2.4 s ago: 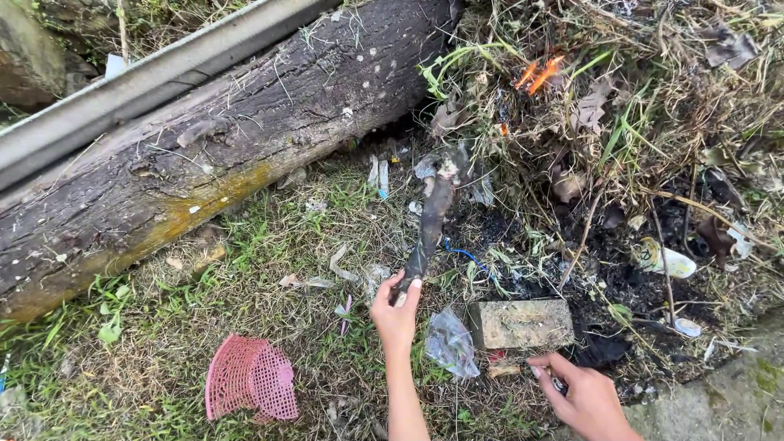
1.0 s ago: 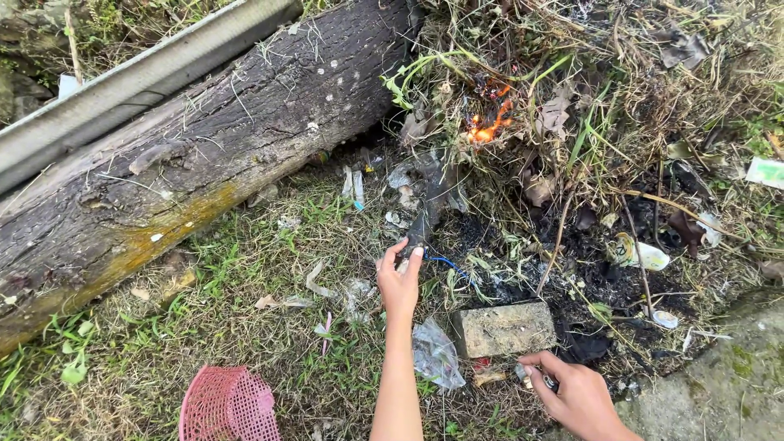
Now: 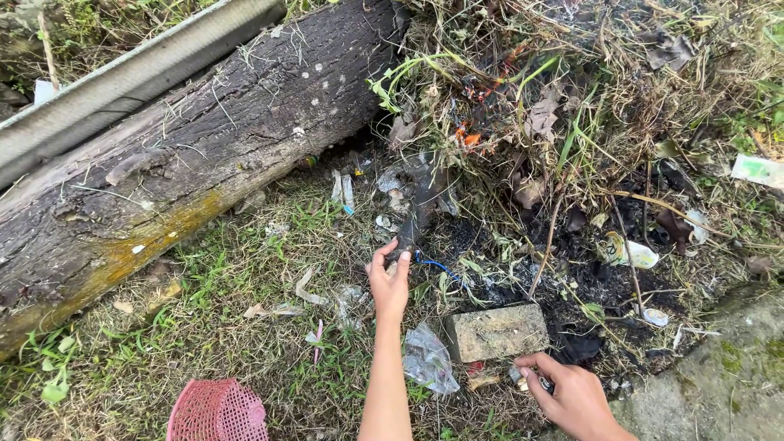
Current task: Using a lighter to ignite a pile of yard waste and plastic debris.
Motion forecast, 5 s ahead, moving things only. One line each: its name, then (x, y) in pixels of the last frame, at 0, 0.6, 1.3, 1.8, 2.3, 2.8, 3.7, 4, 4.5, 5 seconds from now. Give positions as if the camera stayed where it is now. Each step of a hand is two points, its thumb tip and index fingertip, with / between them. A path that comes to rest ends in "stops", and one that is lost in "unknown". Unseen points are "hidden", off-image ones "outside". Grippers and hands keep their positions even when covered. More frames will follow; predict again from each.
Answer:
charred wooden stick: (416, 213) (412, 205) (416, 204) (416, 201) (416, 199) (415, 201) (394, 214) stops
pink plastic mesh piece: (217, 413) (217, 413) (217, 413) (217, 413) (217, 413) (217, 413) (217, 413) (217, 413) (231, 395) (231, 366)
red lighter: (545, 383) (546, 384) (547, 384) (549, 385) (549, 384) (548, 384) (530, 383) (512, 371) (481, 351) (470, 362)
left hand: (404, 253)/(395, 242) (403, 250)/(387, 229) (404, 246)/(396, 235) (403, 243)/(396, 231) (405, 240)/(398, 226) (405, 244)/(389, 229) (367, 277)/(338, 262) (252, 354)/(199, 348) (232, 410)/(225, 403) (275, 367)/(273, 325)
right hand: (529, 373)/(519, 359) (529, 372)/(520, 358) (529, 374)/(523, 359) (531, 374)/(523, 360) (532, 374)/(523, 360) (531, 375)/(523, 361) (509, 374)/(504, 360) (476, 356)/(470, 342) (458, 346)/(453, 329) (443, 356)/(443, 337)

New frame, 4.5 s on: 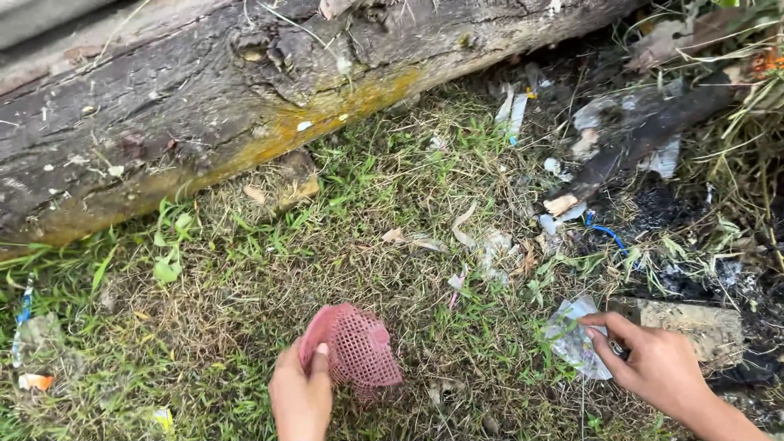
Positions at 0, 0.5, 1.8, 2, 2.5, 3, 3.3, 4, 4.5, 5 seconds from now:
pink plastic mesh piece: (353, 348) (500, 369) outside outside hidden outside outside outside outside outside
red lighter: (619, 349) (629, 366) outside outside hidden hidden hidden hidden outside hidden
left hand: (318, 349)/(307, 338) (430, 335)/(427, 284) (658, 389)/(653, 374) (664, 366)/(659, 366) outside (772, 362)/(781, 304) (707, 295)/(701, 257) (758, 385)/(756, 327) outside (759, 326)/(745, 214)
right hand: (589, 337)/(581, 316) (592, 351)/(588, 328) (757, 385)/(735, 367) (763, 386)/(736, 374) outside outside (717, 344)/(715, 357) outside outside outside

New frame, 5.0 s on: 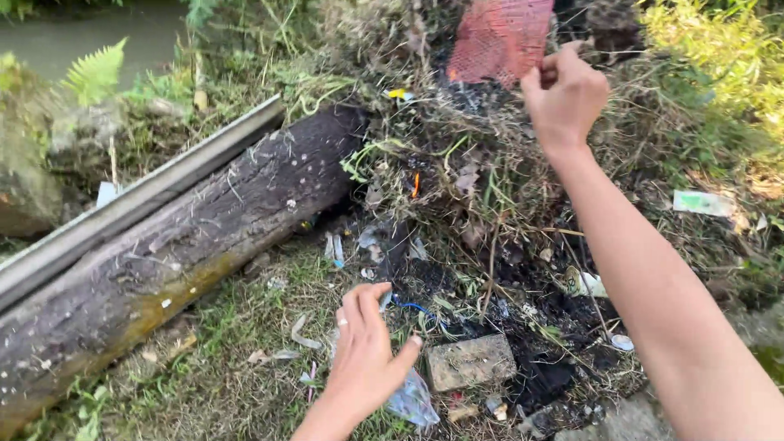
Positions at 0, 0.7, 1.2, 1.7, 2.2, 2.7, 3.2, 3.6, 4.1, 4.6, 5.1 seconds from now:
pink plastic mesh piece: (500, 39) (495, 41) (494, 42) (496, 43) (496, 44) (494, 48) (485, 70) (507, 65) (451, 99) (415, 279) (441, 329)
left hand: (415, 341)/(384, 284) (393, 311)/(357, 265) (395, 310)/(360, 263) (396, 309)/(362, 262) (397, 310)/(363, 263) (399, 310)/(366, 263) (399, 310)/(366, 265) (396, 310)/(363, 263) (395, 308)/(361, 262) (457, 340)/(424, 307) (427, 360)/(431, 359)
right hand: (536, 69)/(543, 69) (535, 66)/(537, 73) (535, 68)/(536, 72) (536, 67)/(535, 75) (537, 66)/(535, 74) (533, 69)/(533, 77) (522, 88)/(524, 100) (550, 78)/(554, 84) (507, 122)/(509, 122) (458, 306)/(462, 306) (580, 435)/(575, 414)

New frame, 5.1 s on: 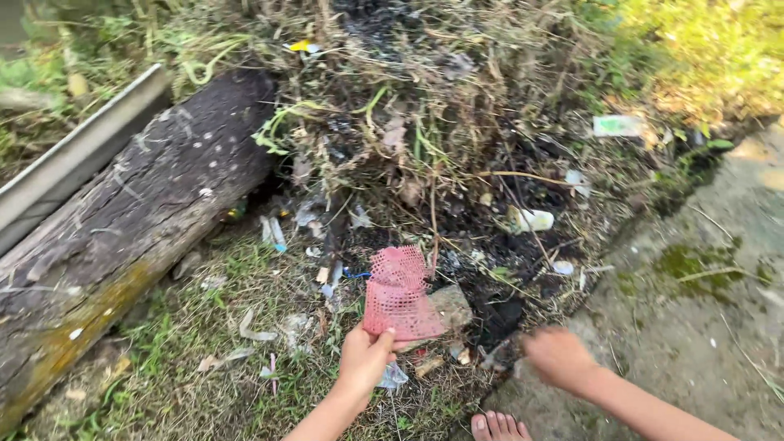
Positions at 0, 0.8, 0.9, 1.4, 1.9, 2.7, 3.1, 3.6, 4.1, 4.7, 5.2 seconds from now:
pink plastic mesh piece: (399, 295) (321, 310) (313, 313) (332, 317) (369, 334) (363, 337) stops
red lighter: (540, 378) (509, 372) (472, 356) (414, 305) (428, 292) (424, 295) (420, 296) stops
left hand: (390, 328)/(394, 326) (320, 354)/(320, 341) (311, 359)/(307, 348) (319, 369)/(310, 355) (348, 375)/(348, 365) (344, 380)/(346, 373) (343, 380)/(346, 376) (347, 386)/(349, 383) (345, 383)/(349, 385) (344, 382)/(349, 379) (341, 384)/(343, 383)
right hand: (539, 363)/(533, 345) (512, 386)/(525, 369) (476, 373)/(487, 355) (409, 294)/(405, 306) (424, 266)/(429, 293) (424, 276)/(425, 293) (423, 277)/(419, 292) (418, 276)/(416, 301) (419, 279)/(424, 303) (419, 281)/(412, 304) (418, 280)/(408, 306)

